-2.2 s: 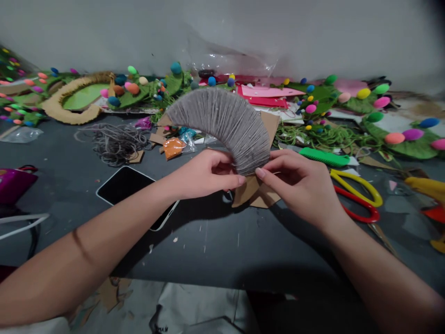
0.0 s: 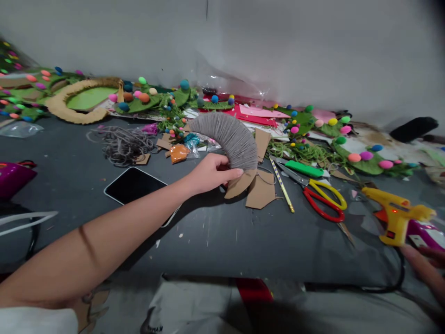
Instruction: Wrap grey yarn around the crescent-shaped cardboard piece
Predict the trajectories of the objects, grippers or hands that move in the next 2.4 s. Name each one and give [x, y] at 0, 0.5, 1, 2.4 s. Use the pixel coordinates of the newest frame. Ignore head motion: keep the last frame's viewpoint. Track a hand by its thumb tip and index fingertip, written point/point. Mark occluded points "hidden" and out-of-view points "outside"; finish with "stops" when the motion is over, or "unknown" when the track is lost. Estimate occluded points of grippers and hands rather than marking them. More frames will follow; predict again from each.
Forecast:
cardboard crescent wrapped in grey yarn: [233, 136] [233, 137] [234, 137] [241, 142]
yellow hot glue gun: [398, 212] [366, 194] [345, 182] [302, 194]
left hand: [243, 173]/[231, 179] [244, 176]/[233, 180] [246, 177]/[234, 182] [246, 184]/[239, 187]

